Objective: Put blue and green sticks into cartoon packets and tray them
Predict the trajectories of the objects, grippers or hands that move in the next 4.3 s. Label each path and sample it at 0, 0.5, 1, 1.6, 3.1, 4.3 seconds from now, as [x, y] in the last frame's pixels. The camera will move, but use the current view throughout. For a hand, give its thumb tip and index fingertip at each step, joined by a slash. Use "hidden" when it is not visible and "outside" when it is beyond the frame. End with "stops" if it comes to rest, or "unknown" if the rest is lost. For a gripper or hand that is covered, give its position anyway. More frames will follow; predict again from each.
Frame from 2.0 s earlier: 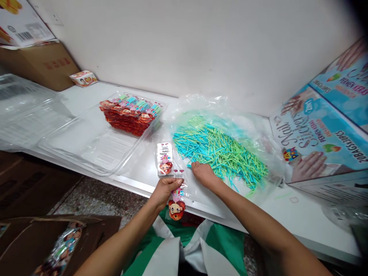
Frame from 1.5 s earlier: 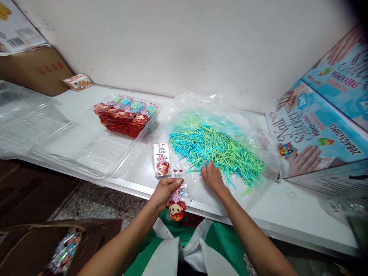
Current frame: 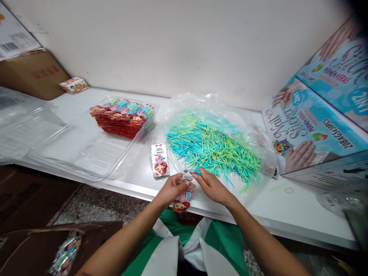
cartoon girl packet: [183, 194] [180, 193] [179, 186] [185, 185] [186, 204] [186, 206]
bunch of blue sticks: [197, 172] [195, 176] [191, 180] [192, 182] [192, 175] [193, 178]
left hand: [193, 183]/[194, 179] [192, 183]/[192, 183] [190, 183]/[191, 184] [188, 184]/[191, 183] [195, 181]/[198, 187] [197, 183]/[200, 190]
right hand: [195, 176]/[196, 180] [195, 182]/[189, 174] [195, 186]/[189, 180] [196, 190]/[189, 177] [198, 173]/[195, 172] [198, 174]/[197, 176]

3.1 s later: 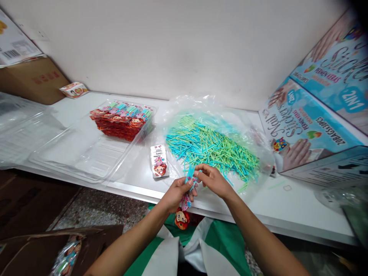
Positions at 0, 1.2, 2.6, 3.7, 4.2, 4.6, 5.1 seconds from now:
cartoon girl packet: [186, 203] [186, 205] [178, 205] [183, 205] [183, 205] [186, 205] [187, 195]
bunch of blue sticks: [190, 175] [192, 177] [183, 177] [189, 179] [187, 182] [188, 186] [190, 183]
left hand: [194, 180]/[197, 186] [195, 182]/[199, 189] [186, 180]/[188, 185] [194, 188]/[193, 188] [192, 185]/[194, 184] [192, 192]/[195, 186] [190, 196]/[189, 196]
right hand: [197, 173]/[194, 171] [197, 174]/[195, 176] [205, 187]/[203, 188] [198, 166]/[196, 163] [196, 179]/[192, 166] [197, 178]/[190, 167] [197, 173]/[191, 167]

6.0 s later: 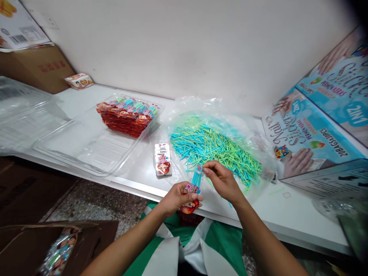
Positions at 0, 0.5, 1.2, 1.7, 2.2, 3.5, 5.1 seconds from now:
cartoon girl packet: [193, 189] [192, 191] [191, 188] [190, 186] [187, 184] [188, 176] [156, 134]
bunch of blue sticks: [197, 179] [193, 183] [192, 179] [193, 178] [189, 178] [192, 165] [158, 124]
left hand: [197, 195]/[198, 194] [197, 195]/[200, 192] [196, 191]/[199, 190] [197, 192]/[199, 192] [192, 185]/[196, 189] [189, 180]/[192, 187] [158, 143]/[160, 146]
right hand: [206, 170]/[203, 170] [203, 179]/[198, 176] [197, 173]/[192, 170] [197, 171]/[193, 166] [191, 172]/[189, 166] [194, 156]/[187, 158] [199, 156]/[193, 152]

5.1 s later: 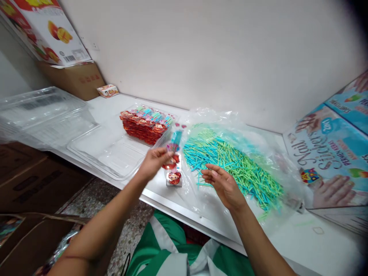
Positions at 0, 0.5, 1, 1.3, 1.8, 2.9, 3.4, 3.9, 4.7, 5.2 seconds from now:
cartoon girl packet: [173, 146] [165, 121] stops
bunch of blue sticks: [177, 136] [168, 118] [168, 119] stops
cartoon girl packet: [174, 172] [174, 172] [174, 172] [174, 172] [174, 169] [196, 203] [196, 205] [193, 203] [198, 199] [200, 202]
bunch of blue and green sticks: hidden hidden hidden hidden hidden hidden hidden [218, 165] [233, 169] [222, 192]
left hand: [174, 154]/[175, 156] [165, 127]/[161, 126] [166, 126]/[158, 120] [167, 123]/[159, 117] [174, 167]/[164, 165] [199, 191]/[200, 197] [204, 193]/[203, 192] [199, 189]/[200, 190] [204, 186]/[205, 187] [206, 191]/[207, 188]
right hand: [214, 172]/[208, 166] [225, 176]/[219, 172] [224, 179]/[218, 176] [223, 181]/[216, 178] [220, 187]/[213, 185] [202, 199]/[201, 205] [216, 170]/[216, 169] [215, 167]/[218, 167] [231, 170]/[226, 172] [221, 191]/[216, 192]

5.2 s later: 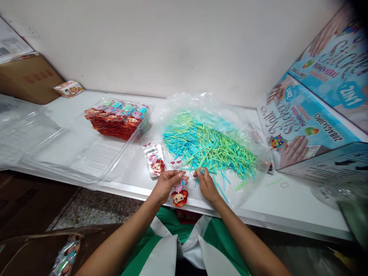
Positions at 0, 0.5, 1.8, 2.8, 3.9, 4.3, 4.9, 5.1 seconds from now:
cartoon girl packet: [179, 186] [192, 187] [183, 190] [194, 185] [185, 203] [186, 204] [184, 205] [185, 206]
bunch of blue and green sticks: [201, 172] [200, 176] [200, 174] [195, 182] [192, 172] stops
left hand: [183, 174]/[186, 172] [203, 179]/[205, 178] [193, 178]/[193, 179] [198, 187]/[198, 188] [194, 179]/[197, 183] [195, 179]/[197, 184] [195, 179]/[196, 186] [196, 181]/[198, 187]
right hand: [200, 172]/[196, 174] [197, 183]/[193, 180] [202, 178]/[203, 181] [204, 186]/[188, 171] [200, 168]/[198, 172] [200, 167]/[199, 171] [202, 169]/[199, 170] [198, 169]/[196, 169]

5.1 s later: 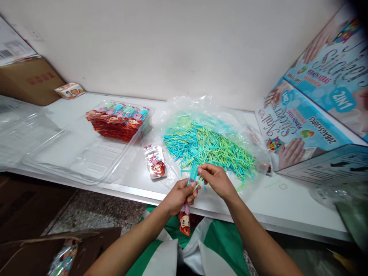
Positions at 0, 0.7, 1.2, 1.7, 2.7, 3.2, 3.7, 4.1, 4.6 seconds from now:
cartoon girl packet: [186, 207] [186, 208] [185, 207] [185, 209] [185, 210] [185, 212] [186, 208] [187, 200] [188, 188]
bunch of blue and green sticks: [193, 176] [194, 176] [194, 176] [196, 179] [195, 179] [190, 194] [189, 192] [189, 185] [187, 181]
left hand: [197, 182]/[199, 188] [197, 183]/[199, 188] [195, 182]/[199, 187] [196, 183]/[200, 188] [197, 184]/[200, 189] [197, 185]/[201, 191] [194, 182]/[200, 186] [191, 183]/[196, 180] [193, 193]/[197, 187]
right hand: [199, 170]/[196, 171] [199, 168]/[198, 171] [201, 169]/[197, 166] [201, 169]/[198, 169] [198, 170]/[195, 169] [190, 179]/[181, 169] [194, 176]/[184, 173] [198, 172]/[197, 175] [199, 177]/[193, 176]

